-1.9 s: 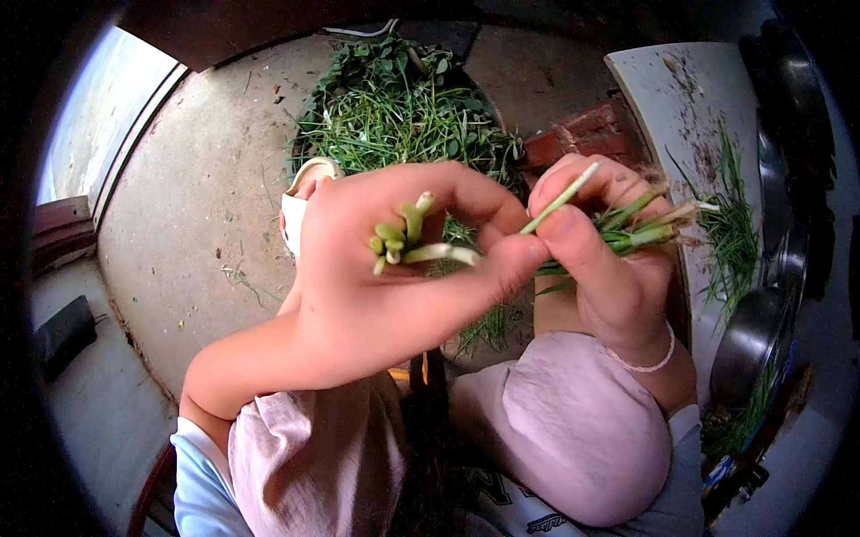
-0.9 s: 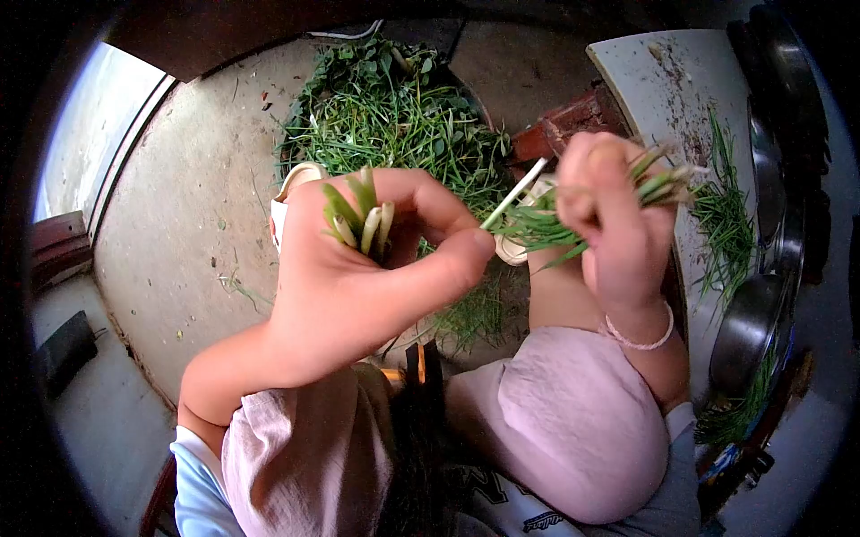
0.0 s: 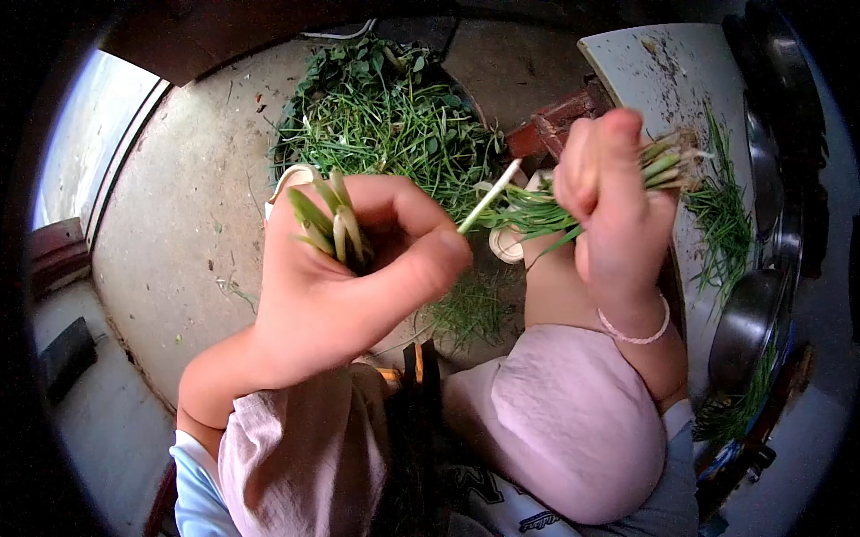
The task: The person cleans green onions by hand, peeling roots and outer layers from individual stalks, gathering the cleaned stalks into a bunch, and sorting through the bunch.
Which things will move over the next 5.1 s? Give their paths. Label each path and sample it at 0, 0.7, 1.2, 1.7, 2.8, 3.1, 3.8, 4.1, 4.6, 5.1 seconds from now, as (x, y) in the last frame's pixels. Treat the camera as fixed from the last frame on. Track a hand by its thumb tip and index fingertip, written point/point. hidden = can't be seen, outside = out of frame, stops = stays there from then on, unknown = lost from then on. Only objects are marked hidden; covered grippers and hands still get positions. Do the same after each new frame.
bunch of trimmed green onions: (332, 226) (325, 233) (328, 258) (318, 306) (321, 283) (322, 278) (299, 289) (304, 286) (327, 301) (328, 306)
bunch of green onions with roots: (648, 172) (656, 179) (620, 204) (610, 216) (648, 164) (605, 213) (648, 195) (614, 214) (648, 199) (624, 221)
single green onion stalk: (488, 197) (486, 206) (495, 217) (487, 219) (473, 222) (470, 223) (475, 210) (461, 226) (469, 234) (463, 237)
left hand: (454, 245)/(441, 258) (446, 252)/(439, 267) (464, 251)/(421, 259) (434, 260)/(408, 265) unknown
right hand: (603, 112)/(578, 183) (632, 116)/(578, 199) (530, 173)/(513, 184) (518, 223)/(502, 164) (603, 105)/(569, 126) (503, 178)/(510, 181) (576, 139)/(573, 223) (514, 189)/(500, 174) (593, 145)/(535, 195) (528, 168)/(513, 163)

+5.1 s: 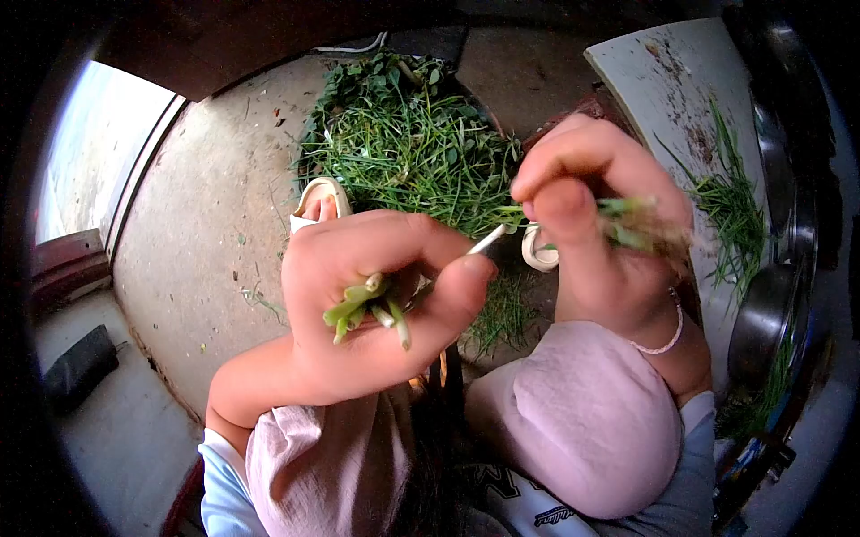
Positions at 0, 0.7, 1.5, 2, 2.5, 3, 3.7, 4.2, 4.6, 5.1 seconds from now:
bunch of trimmed green onions: (364, 306) (353, 292) (351, 215) (390, 229) (359, 206) (289, 193) (266, 198) (289, 198) (275, 200) (254, 170)
bunch of green onions with roots: (625, 222) (631, 191) (551, 193) (517, 215) (488, 237) (502, 225) (526, 208) (533, 204) (534, 194) (535, 200)
single green onion stalk: hidden hidden hidden hidden hidden (431, 201) (402, 188) (423, 198) (433, 177) (425, 200)
left hand: (465, 270)/(454, 278) (460, 260)/(452, 273) (331, 134)/(388, 136) (480, 225)/(471, 207) (455, 218)/(447, 213) (382, 164)/(397, 168) (346, 149)/(370, 144) (396, 180)/(392, 177) (354, 160)/(356, 127) (325, 128)/(330, 133)
right hand: (537, 181)/(527, 175) (583, 169)/(556, 200) (562, 101)/(484, 144) (545, 122)/(420, 133) (439, 260)/(428, 291) (479, 160)/(427, 183) (429, 222)/(433, 189) (437, 236)/(425, 233) (438, 221)/(435, 225) (444, 228)/(449, 237)

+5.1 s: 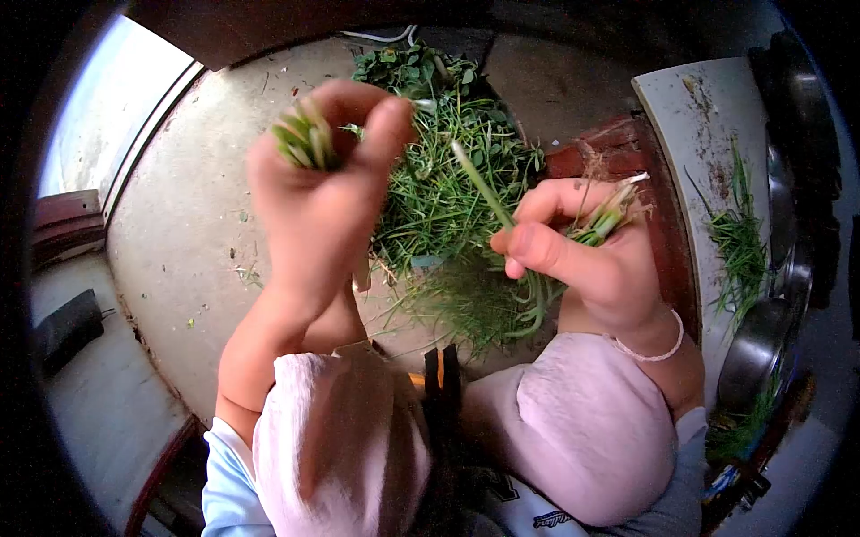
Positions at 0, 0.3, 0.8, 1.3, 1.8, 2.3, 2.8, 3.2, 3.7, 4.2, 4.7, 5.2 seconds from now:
bunch of trimmed green onions: (305, 138) (345, 158) (360, 211) (377, 224) (343, 160) (354, 179) (376, 194) (395, 197) (403, 206) (401, 203) (418, 222) (426, 210)
bunch of green onions with roots: (602, 219) (608, 212) (579, 243) (584, 241) (621, 211) (604, 204) (606, 210) (583, 222) (609, 218) (627, 207) (609, 210) (623, 195)
single green onion stalk: (494, 201) (510, 191) (489, 183) (494, 192) (529, 193) (510, 207) (491, 197) (487, 169) (519, 185) (527, 186) (528, 194) (459, 184)
left hand: (394, 107)/(398, 114) (434, 146)/(435, 111) (480, 181)/(469, 179) (469, 175)/(463, 179) (427, 142)/(437, 119) (469, 173)/(468, 162) (503, 227)/(504, 197) (491, 200)/(489, 187) (496, 220)/(489, 219) (507, 220)/(507, 225) (497, 220)/(502, 239) (500, 220)/(507, 245)
right hand: (512, 232)/(512, 241) (520, 216)/(498, 231) (501, 227)/(504, 233) (518, 221)/(513, 269) (555, 202)/(534, 280) (542, 200)/(497, 217) (529, 221)/(509, 232) (541, 202)/(546, 195) (557, 176)/(568, 166) (534, 211)/(534, 186) (525, 209)/(528, 209) (599, 128)/(596, 150)

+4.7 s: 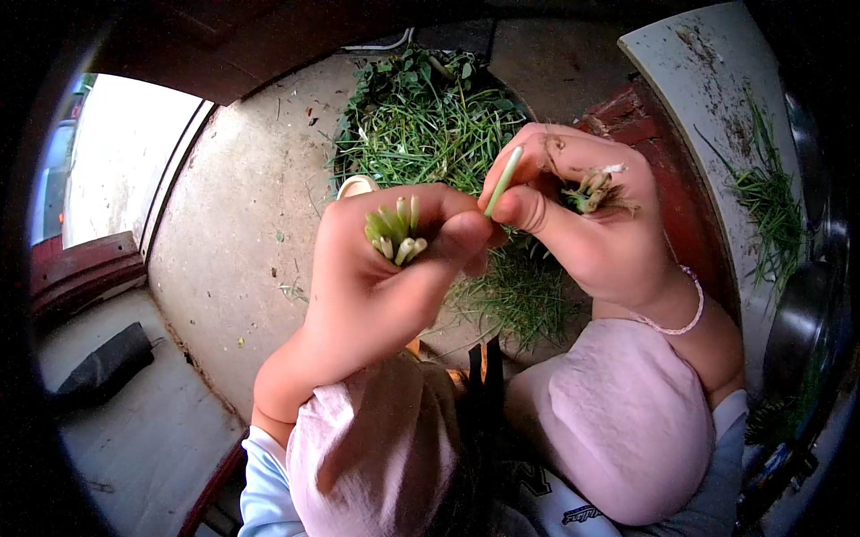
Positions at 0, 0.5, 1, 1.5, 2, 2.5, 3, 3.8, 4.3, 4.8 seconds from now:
bunch of trimmed green onions: (395, 234) (396, 223) (334, 198) (355, 255) (333, 218) (437, 251) (360, 223) (337, 227) (214, 311) (283, 333)
bunch of green onions with roots: (591, 191) (612, 170) (605, 189) (570, 190) (535, 227) (559, 221) (514, 209) (492, 283) (540, 258) (639, 309)
single green onion stalk: (500, 188) (425, 191) hidden hidden hidden hidden hidden hidden hidden hidden
single green onion stalk: hidden hidden hidden hidden hidden hidden (474, 158) (450, 206) (268, 242) (413, 280)
left hand: (472, 220)/(483, 238) (473, 220)/(485, 244) (378, 148)/(452, 159) (449, 194)/(456, 170) (405, 167)/(427, 162) (491, 258)/(483, 231) (450, 230)/(450, 230) (441, 231)/(441, 235) (242, 257)/(289, 235) (364, 306)/(426, 288)
right hand: (493, 205)/(506, 203) (571, 102)/(573, 126) (547, 210)/(499, 206) (516, 212)/(450, 212) (571, 106)/(447, 101) (560, 201)/(427, 67) (449, 199)/(378, 146) (421, 289)/(371, 147) (573, 136)/(505, 192) (706, 207)/(570, 205)

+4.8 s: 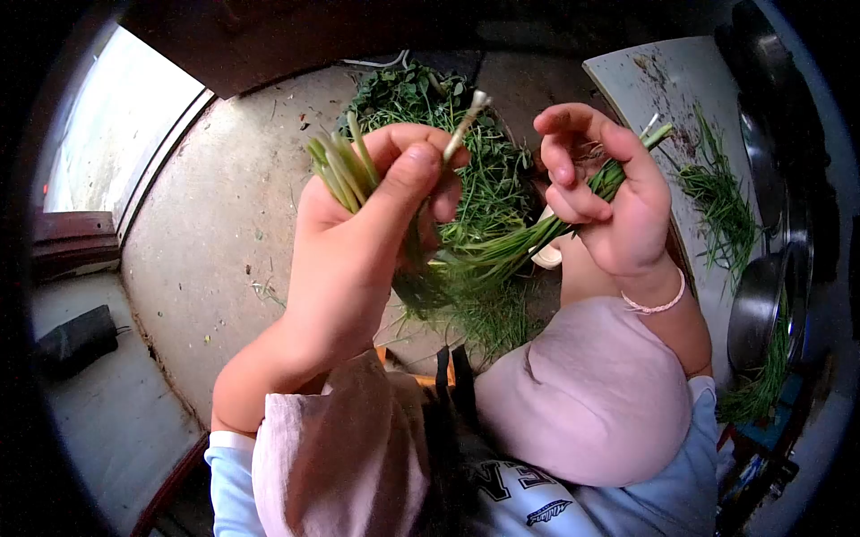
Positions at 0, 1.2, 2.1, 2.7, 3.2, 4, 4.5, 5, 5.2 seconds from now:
bunch of trimmed green onions: (349, 175) (397, 197) (421, 204) (405, 201) (434, 215) (428, 214) (439, 234) (413, 219) (399, 212)
bunch of green onions with roots: (591, 192) (597, 222) (611, 181) (595, 195) (573, 209) stops
single green onion stalk: (456, 140) (484, 166) (526, 188) (525, 183) (523, 175) (520, 179) (522, 177) (518, 191) (507, 182)
left hand: (426, 146)/(457, 156) (492, 188)/(493, 184) (507, 228)/(495, 224) (501, 229)/(488, 216) (492, 217)/(480, 246) (492, 213)/(501, 215) (491, 217)/(472, 246) (477, 207)/(460, 252) (469, 202)/(458, 239)
right hand: (621, 124)/(541, 126) (506, 250)/(511, 231) (552, 142)/(557, 145) (517, 197)/(512, 181) (504, 203)/(497, 188) (508, 199)/(493, 187) (504, 199)/(494, 190) (510, 203)/(504, 211) (554, 153)/(542, 164)

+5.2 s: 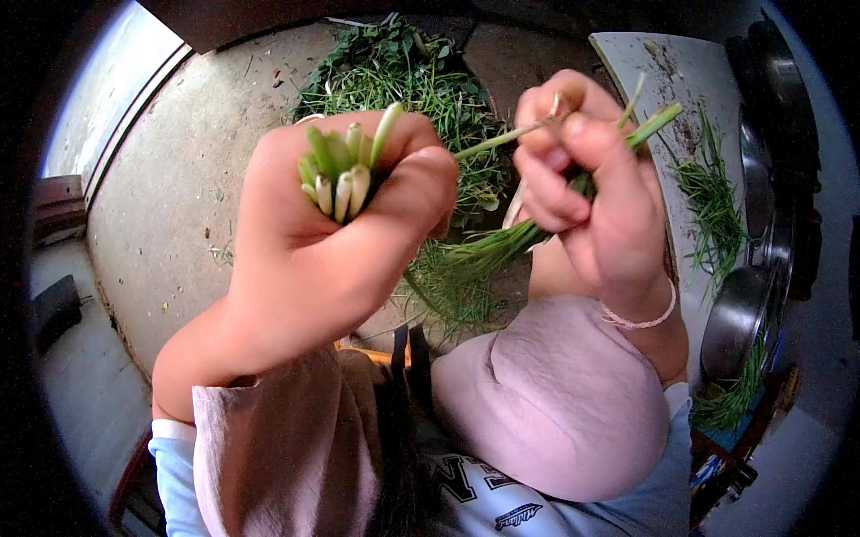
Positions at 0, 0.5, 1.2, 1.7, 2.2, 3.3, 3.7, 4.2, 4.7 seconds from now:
bunch of trimmed green onions: (343, 168) (327, 156) (365, 193) (330, 170) (339, 178) (302, 138) (308, 118) (332, 141) (450, 190)
bunch of green onions with roots: (585, 185) (643, 178) (593, 205) (568, 196) (639, 197) (554, 119) (543, 188) (586, 187) (594, 174)
single green onion stalk: (500, 140) (490, 122) (515, 156) (500, 148) (506, 158) (446, 115) hidden hidden hidden
left hand: (444, 160)/(424, 212) (433, 145)/(418, 185) (463, 190)/(445, 212) (444, 162)/(421, 209) (451, 177)/(426, 210) (420, 137)/(427, 123) (381, 84)/(448, 106) (457, 141)/(451, 149) (522, 238)/(505, 222)
right hand: (566, 113)/(548, 124) (567, 130)/(548, 109) (500, 180)/(485, 170) (583, 123)/(579, 175) (531, 173)/(521, 123) (479, 103)/(500, 124) (535, 84)/(521, 125) (613, 103)/(492, 89) (635, 97)/(528, 54)

